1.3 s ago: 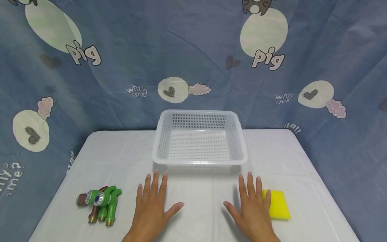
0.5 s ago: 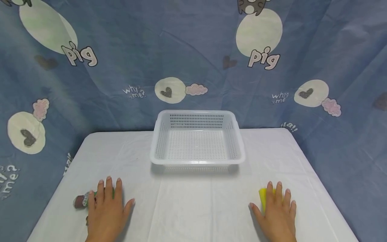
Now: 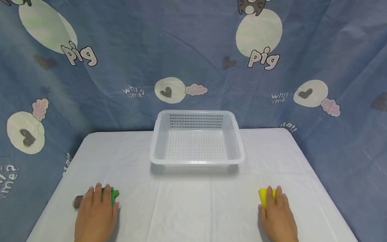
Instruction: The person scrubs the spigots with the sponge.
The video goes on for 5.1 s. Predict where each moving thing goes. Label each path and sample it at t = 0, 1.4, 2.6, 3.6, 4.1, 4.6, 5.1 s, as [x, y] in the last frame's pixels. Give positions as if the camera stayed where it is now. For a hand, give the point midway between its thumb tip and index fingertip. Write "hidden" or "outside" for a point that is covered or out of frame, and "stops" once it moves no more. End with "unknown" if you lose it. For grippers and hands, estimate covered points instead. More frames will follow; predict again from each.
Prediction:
green spigot: [112, 196] [161, 191] [193, 194] [188, 192] stops
yellow sponge: [266, 197] [236, 190] [218, 184] [206, 191] [208, 190] [209, 193] [207, 197]
left hand: [109, 195] [153, 191] [182, 192] stops
right hand: [258, 196] [224, 191] [206, 190] [196, 198] [200, 196] [203, 193] [198, 197]

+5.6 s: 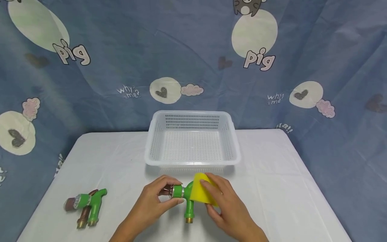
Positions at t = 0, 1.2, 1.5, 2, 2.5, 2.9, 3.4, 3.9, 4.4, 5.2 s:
green spigot: [187, 194] [181, 192] [180, 192] [184, 195] [177, 195] [184, 196] [179, 195] stops
yellow sponge: [204, 190] [197, 196] [196, 196] [204, 190] [193, 201] [202, 191] [195, 199] [202, 190] [198, 192] [197, 193]
right hand: [198, 192] [190, 201] [189, 202] [197, 194] [186, 205] [195, 194] [188, 204] [197, 196] [195, 197] [194, 198]

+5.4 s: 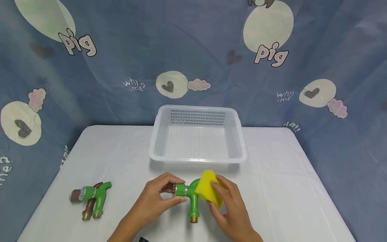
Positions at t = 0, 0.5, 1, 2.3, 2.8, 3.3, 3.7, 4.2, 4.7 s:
right hand: [204, 191] [208, 194] [209, 193] [200, 198] [206, 192] [205, 197] [202, 197] [203, 198] [207, 194]

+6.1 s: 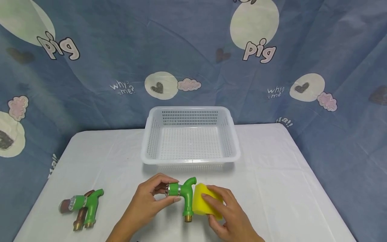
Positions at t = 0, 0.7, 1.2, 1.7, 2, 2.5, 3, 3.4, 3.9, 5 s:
green spigot: [185, 192] [186, 192] [186, 190] [186, 192] [184, 192] [182, 190] [179, 189] [176, 203] stops
yellow sponge: [206, 200] [205, 200] [203, 195] [205, 192] [201, 192] [215, 186] [206, 191] [194, 200] [203, 198] [193, 206]
left hand: [173, 190] [173, 189] [174, 189] [174, 190] [175, 193] [169, 187] [166, 188] [169, 200] stops
right hand: [200, 205] [201, 202] [199, 199] [199, 198] [196, 196] [209, 185] [201, 191] [189, 204] [195, 204] [188, 211]

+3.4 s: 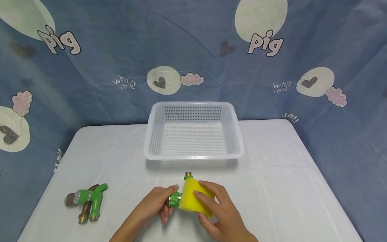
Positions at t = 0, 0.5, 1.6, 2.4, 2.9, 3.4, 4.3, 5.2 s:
green spigot: [178, 200] [183, 199] [180, 199] [183, 200] [187, 199] [177, 202] [176, 202] [193, 185]
yellow sponge: [196, 197] [205, 195] [196, 203] [200, 197] [209, 192] [193, 204] [192, 204] [187, 205]
right hand: [191, 201] [197, 201] [190, 208] [194, 202] [203, 197] [188, 208] [186, 208] [182, 210]

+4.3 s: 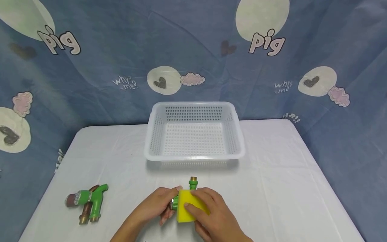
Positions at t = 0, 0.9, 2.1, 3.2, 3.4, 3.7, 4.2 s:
green spigot: [176, 203] [194, 186] [184, 202] [184, 203] [183, 203] [183, 200] [184, 198]
yellow sponge: [192, 206] [187, 207] [206, 198] [206, 197] [204, 197] [208, 195] [205, 197]
right hand: [187, 210] [183, 212] [200, 204] stops

